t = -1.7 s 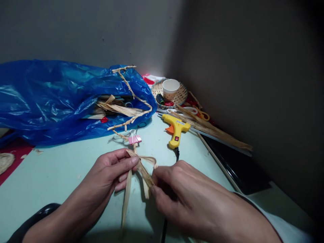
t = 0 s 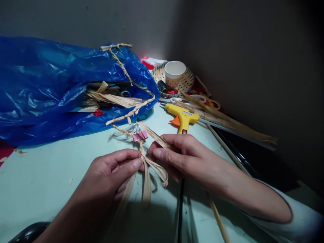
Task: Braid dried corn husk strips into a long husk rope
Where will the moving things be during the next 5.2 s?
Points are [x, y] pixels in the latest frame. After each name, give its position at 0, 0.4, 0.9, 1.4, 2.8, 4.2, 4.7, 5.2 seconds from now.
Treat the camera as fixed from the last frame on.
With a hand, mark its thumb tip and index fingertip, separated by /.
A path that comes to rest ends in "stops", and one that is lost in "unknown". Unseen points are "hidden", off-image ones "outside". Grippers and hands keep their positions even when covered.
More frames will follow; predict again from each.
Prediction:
long narrow corn husk strip: [207, 196] [198, 214] [205, 214] [208, 212] [201, 199] [241, 219] outside outside
left hand: [150, 162]/[143, 158] [153, 163]/[147, 166] [149, 161]/[142, 155] [148, 163]/[142, 154] [150, 163]/[144, 167] [152, 157]/[146, 165] [153, 159]/[146, 155] [152, 157]/[146, 155]
right hand: [151, 150]/[154, 165] [145, 164]/[146, 162] [145, 174]/[145, 167] [145, 166]/[147, 168] [149, 160]/[160, 169] [167, 144]/[171, 178] [166, 203]/[171, 216] [160, 199]/[170, 208]

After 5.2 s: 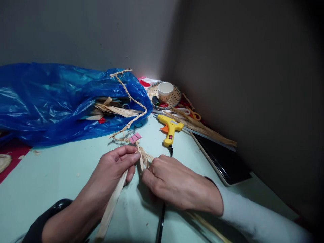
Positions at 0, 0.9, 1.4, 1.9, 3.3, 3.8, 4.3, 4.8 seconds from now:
long narrow corn husk strip: [191, 215] [156, 207] [157, 205] [158, 208] [110, 217] [135, 211] [139, 203] [130, 208]
left hand: [144, 153]/[140, 153] [145, 157]/[139, 153] [144, 157]/[140, 158] [135, 167]/[138, 174] [78, 183]/[100, 192] [150, 157]/[147, 166] [146, 155]/[141, 169] [144, 158]/[147, 161]
right hand: [149, 185]/[156, 192] [143, 158]/[144, 159] [138, 157]/[142, 165] [141, 158]/[140, 165] [141, 157]/[138, 165] [142, 158]/[142, 169] [150, 162]/[150, 168] [138, 183]/[137, 183]

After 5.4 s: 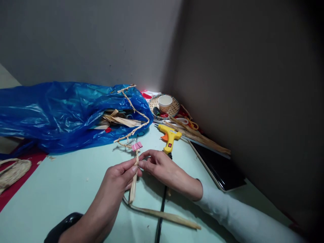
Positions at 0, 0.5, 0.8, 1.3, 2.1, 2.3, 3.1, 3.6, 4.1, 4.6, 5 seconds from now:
long narrow corn husk strip: [147, 211] [146, 209] [144, 213] [140, 215] [153, 227] [156, 226] [168, 223] [168, 222] [167, 221] [176, 211] [177, 210]
left hand: [143, 165]/[143, 159] [142, 166]/[136, 161] [141, 164]/[140, 168] [142, 167]/[137, 174] [145, 189]/[141, 173] [153, 198]/[150, 178] [143, 164]/[141, 168] [142, 167]/[138, 173] [138, 165]/[136, 168] [137, 168]/[133, 166] [137, 176]/[136, 184]
right hand: [139, 163]/[137, 163] [139, 165]/[141, 172] [142, 167]/[143, 170] [146, 166]/[146, 172] [140, 165]/[140, 170] [141, 163]/[141, 169] [141, 168]/[141, 172] [145, 170]/[149, 177] [140, 167]/[138, 168] [132, 176]/[135, 183] [136, 170]/[137, 180]

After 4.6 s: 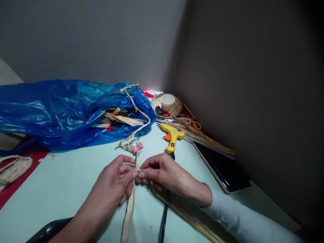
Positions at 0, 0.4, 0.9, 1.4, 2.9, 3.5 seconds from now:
long narrow corn husk strip: [180, 212] [181, 211] [184, 210] [186, 209] hidden [143, 214]
left hand: [139, 167]/[136, 165] [140, 175]/[138, 183] [141, 183]/[147, 179] [135, 198]/[147, 183] [145, 166]/[146, 170] [142, 166]/[140, 162]
right hand: [134, 175]/[138, 182] [138, 169]/[140, 179] [141, 174]/[141, 184] [140, 174]/[139, 180] [142, 171]/[139, 174] [146, 168]/[145, 162]

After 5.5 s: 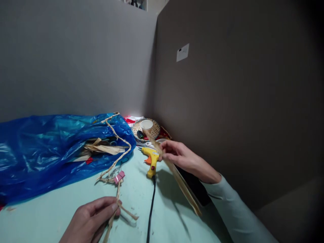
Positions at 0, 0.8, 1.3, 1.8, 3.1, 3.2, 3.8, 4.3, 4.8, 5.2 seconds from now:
long narrow corn husk strip: [109, 228] outside outside outside outside outside outside outside outside outside
wide tapered corn husk strip: [175, 172] [159, 216] [166, 227] [124, 208] [120, 212] [119, 215] [124, 198] [123, 196] [140, 211] [158, 226]
left hand: [125, 200]/[121, 202] [123, 202]/[123, 199] [123, 203]/[121, 199] [122, 200]/[123, 200] [118, 199]/[123, 194] [119, 201]/[124, 194] [120, 200]/[125, 195] [122, 205]/[123, 196] [121, 196]/[123, 200] [122, 194]/[122, 202]
right hand: [164, 155]/[160, 153] [134, 179]/[136, 208] [133, 193]/[136, 217] [132, 209]/[136, 217] [126, 208]/[128, 214] [125, 212]/[128, 220] [121, 199]/[123, 192] [125, 196]/[131, 206] [126, 200]/[125, 213] [127, 199]/[125, 207]

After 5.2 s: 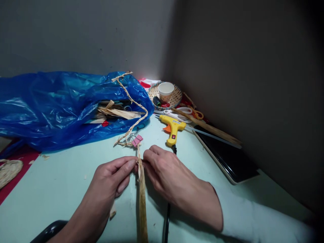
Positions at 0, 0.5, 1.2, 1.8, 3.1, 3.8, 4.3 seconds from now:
long narrow corn husk strip: [143, 208] [137, 214] [146, 220] [149, 225] [127, 237] [117, 233] [109, 230]
wide tapered corn husk strip: [184, 196] [225, 229] [205, 231] [196, 221] [240, 237] [196, 194] [154, 190]
left hand: [141, 159]/[141, 166] [140, 166]/[139, 165] [137, 168]/[135, 171] [140, 196]/[152, 183] [147, 168]/[141, 177] [147, 167]/[145, 175] [146, 172]/[144, 171]
right hand: [147, 164]/[145, 170] [140, 162]/[142, 166] [144, 167]/[142, 175] [141, 167]/[140, 174] [149, 172]/[147, 173] unknown

